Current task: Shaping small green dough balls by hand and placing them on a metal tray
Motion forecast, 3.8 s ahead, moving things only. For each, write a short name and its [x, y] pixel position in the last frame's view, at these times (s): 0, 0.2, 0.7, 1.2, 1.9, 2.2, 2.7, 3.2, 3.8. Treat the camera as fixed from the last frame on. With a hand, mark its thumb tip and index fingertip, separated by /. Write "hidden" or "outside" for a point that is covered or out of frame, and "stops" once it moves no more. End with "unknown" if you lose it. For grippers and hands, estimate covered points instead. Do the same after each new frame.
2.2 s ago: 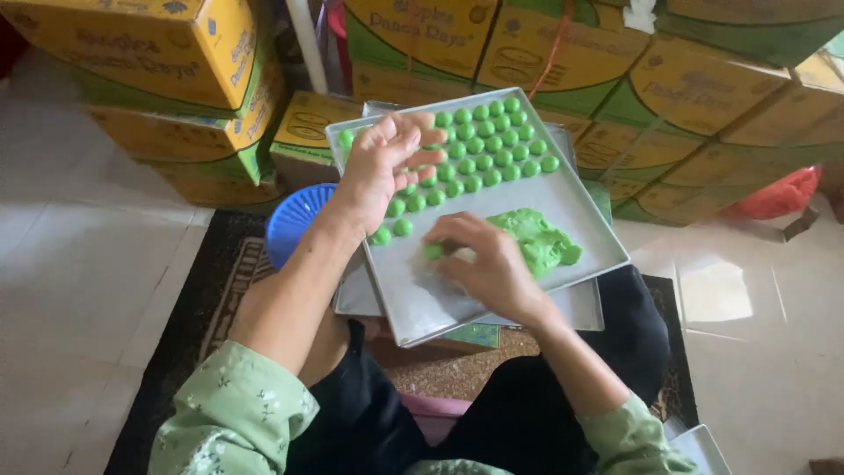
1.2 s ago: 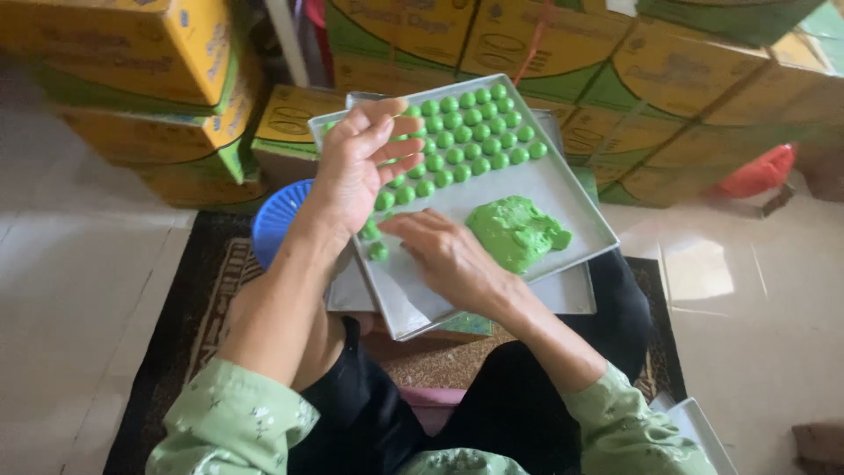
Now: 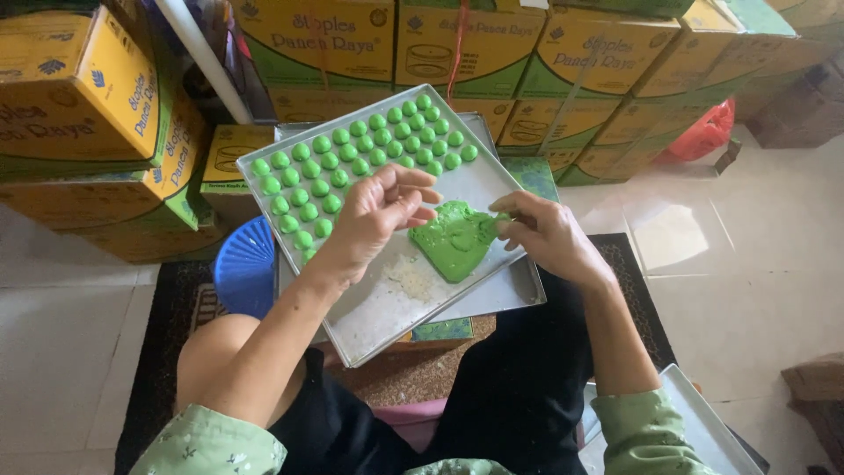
small green dough ball: [493, 227] [493, 226] [526, 199] [453, 216] [432, 200] [433, 207] [431, 205] [437, 218] [445, 215]
left hand: [419, 193]/[430, 180] [422, 199]/[434, 187] [435, 206]/[446, 194] [447, 204]/[451, 194] [422, 198]/[430, 186] [427, 200]/[436, 189] [422, 198]/[433, 179] [425, 199]/[441, 212] [440, 214]/[446, 228]
right hand: [505, 228]/[495, 211] [494, 233]/[491, 217] [517, 209]/[518, 190] [448, 223]/[456, 198] [427, 211]/[432, 184] [424, 218]/[419, 196] [421, 225]/[427, 173] [433, 230]/[430, 201] [432, 234]/[435, 211]

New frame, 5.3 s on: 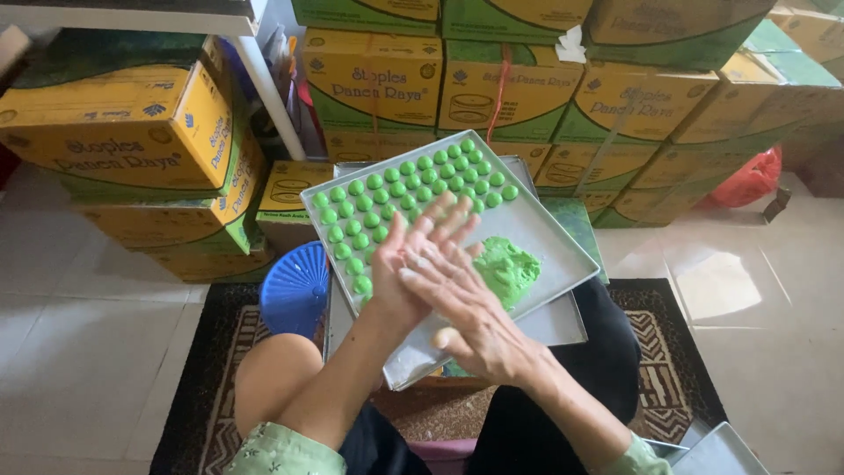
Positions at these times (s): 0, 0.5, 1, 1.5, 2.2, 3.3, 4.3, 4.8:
small green dough ball: hidden hidden [422, 263] [407, 277] [446, 260] [469, 251] [434, 269] [416, 277]
left hand: [391, 207]/[449, 189] [395, 212]/[464, 203] [370, 203]/[442, 187] [361, 199]/[424, 182] [405, 207]/[461, 204] [456, 229]/[478, 256] [374, 209]/[437, 195] [365, 202]/[426, 189]
right hand: [442, 354]/[395, 271] [434, 351]/[397, 265] [433, 315]/[418, 242] [443, 341]/[401, 288] [433, 276]/[433, 241] [446, 263]/[462, 229] [427, 309]/[406, 264] [450, 319]/[410, 286]

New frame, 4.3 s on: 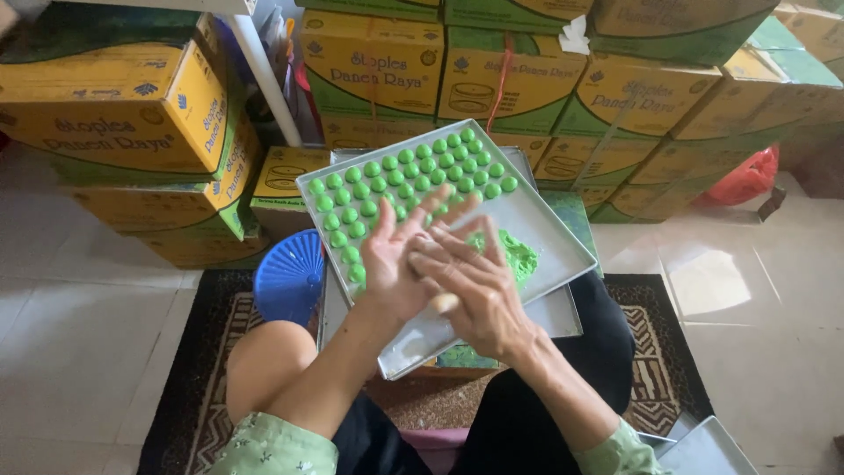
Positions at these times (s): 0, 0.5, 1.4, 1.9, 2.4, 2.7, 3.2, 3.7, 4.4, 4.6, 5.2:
small green dough ball: [435, 260] [416, 269] [463, 240] [431, 254] [383, 272] stops
left hand: [376, 198]/[442, 186] [367, 190]/[430, 179] [450, 226]/[468, 249] [328, 168]/[368, 154] [304, 171]/[341, 154] [311, 173]/[347, 157] [319, 172]/[353, 157] [353, 185]/[378, 173] [426, 206]/[437, 195] [443, 212]/[451, 199] [463, 221]/[469, 206]
right hand: [429, 306]/[409, 257] [453, 317]/[412, 280] [434, 267]/[458, 213] [418, 274]/[412, 246] [379, 284]/[369, 270] [389, 275]/[370, 275] [408, 257]/[382, 255] [496, 274]/[490, 237] [519, 252]/[519, 246] [512, 268]/[514, 246] [531, 254]/[522, 236]

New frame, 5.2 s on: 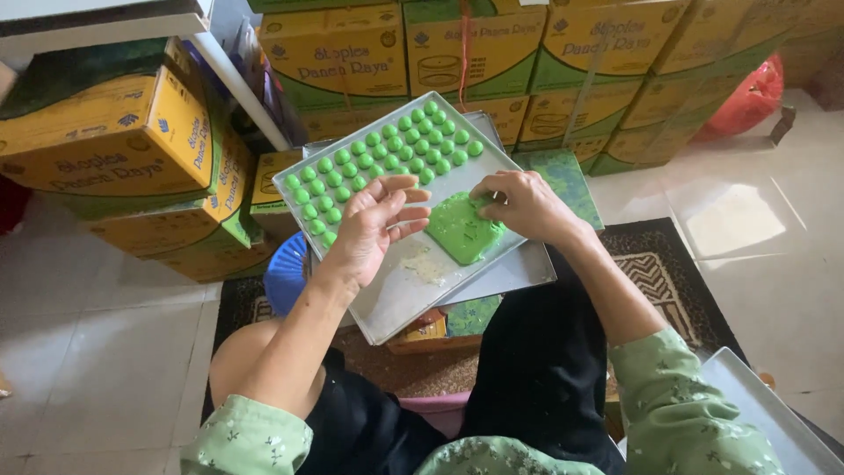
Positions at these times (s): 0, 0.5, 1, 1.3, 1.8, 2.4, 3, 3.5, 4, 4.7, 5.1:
small green dough ball: [485, 203] [454, 200] [425, 206] [417, 200] [423, 201] [427, 213] [422, 214] [417, 214] [404, 208] [411, 207] [413, 209]
left hand: [403, 193]/[411, 179] [440, 203]/[440, 189] [417, 200]/[429, 188] [415, 202]/[422, 175] [417, 199]/[421, 183] [424, 206]/[432, 195] [418, 205]/[426, 206] [416, 205]/[422, 214] [397, 198]/[409, 191] [402, 200]/[411, 202] [402, 191]/[420, 204]
right hand: [484, 215]/[474, 200] [458, 210]/[456, 186] [428, 211]/[426, 193] [422, 205]/[415, 188] [417, 212]/[411, 186] [419, 213]/[421, 195] [411, 214]/[410, 197] [411, 215]/[413, 207] [450, 215]/[451, 190] [437, 201]/[431, 185] [398, 221]/[402, 192]

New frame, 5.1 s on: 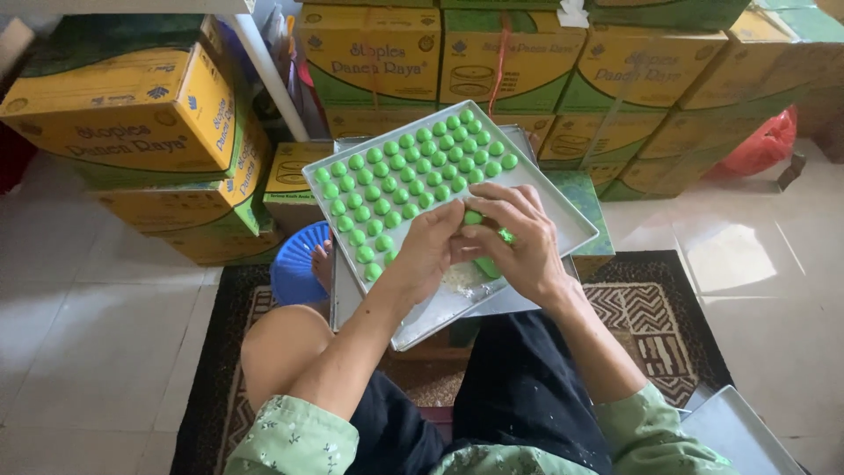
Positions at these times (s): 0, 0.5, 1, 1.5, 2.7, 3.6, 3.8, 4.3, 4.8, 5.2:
small green dough ball: [472, 218] [466, 220] [449, 231] [432, 242] [425, 253] [465, 222] [472, 223] [465, 229] [458, 230] [453, 230]
left hand: [462, 198]/[475, 213] [430, 189]/[479, 204] [397, 184]/[458, 177] [389, 186]/[455, 176] [370, 182]/[435, 168] [449, 200]/[473, 194] [461, 200]/[474, 209] [429, 193]/[483, 203] [393, 181]/[455, 178] [382, 187]/[445, 175]
right hand: [460, 228]/[467, 200] [454, 230]/[456, 204] [435, 320]/[406, 237] [447, 294]/[427, 223] [459, 303]/[429, 255] [462, 236]/[462, 207] [460, 240]/[467, 203] [449, 239]/[454, 218] [438, 300]/[410, 232] [447, 296]/[423, 236]

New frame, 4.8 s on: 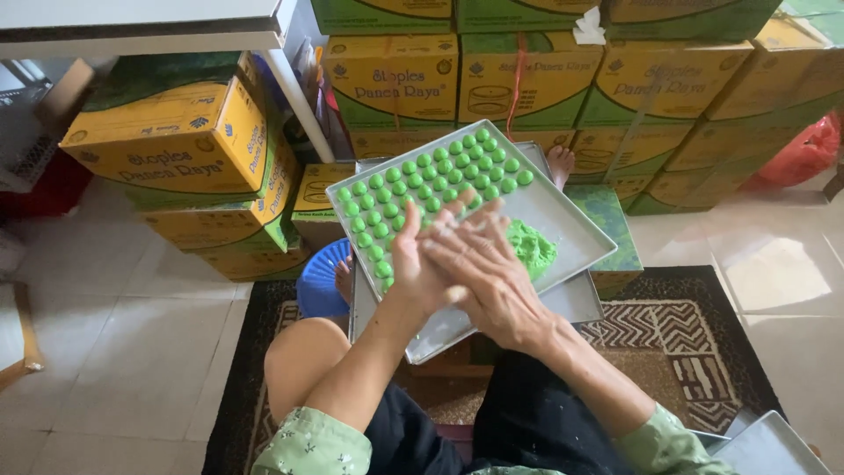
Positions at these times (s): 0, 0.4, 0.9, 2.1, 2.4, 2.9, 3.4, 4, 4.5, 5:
small green dough ball: [471, 239] [465, 240] [459, 240] [431, 241] [422, 244] [420, 245] hidden hidden hidden hidden
left hand: [407, 193]/[469, 189] [397, 199]/[459, 186] [416, 198]/[469, 196] [310, 178]/[363, 152] [315, 180]/[366, 156] [323, 178]/[370, 155] [335, 176]/[380, 157] [354, 178]/[393, 161] [359, 180]/[396, 165] [364, 182]/[400, 167]
right hand: [448, 307]/[422, 242] [457, 304]/[435, 245] [452, 256]/[453, 224] [431, 252]/[421, 238] [425, 255]/[412, 234] [435, 241]/[410, 235] [464, 218]/[450, 209] [511, 236]/[507, 223] [519, 233]/[514, 217] [529, 226]/[524, 221]

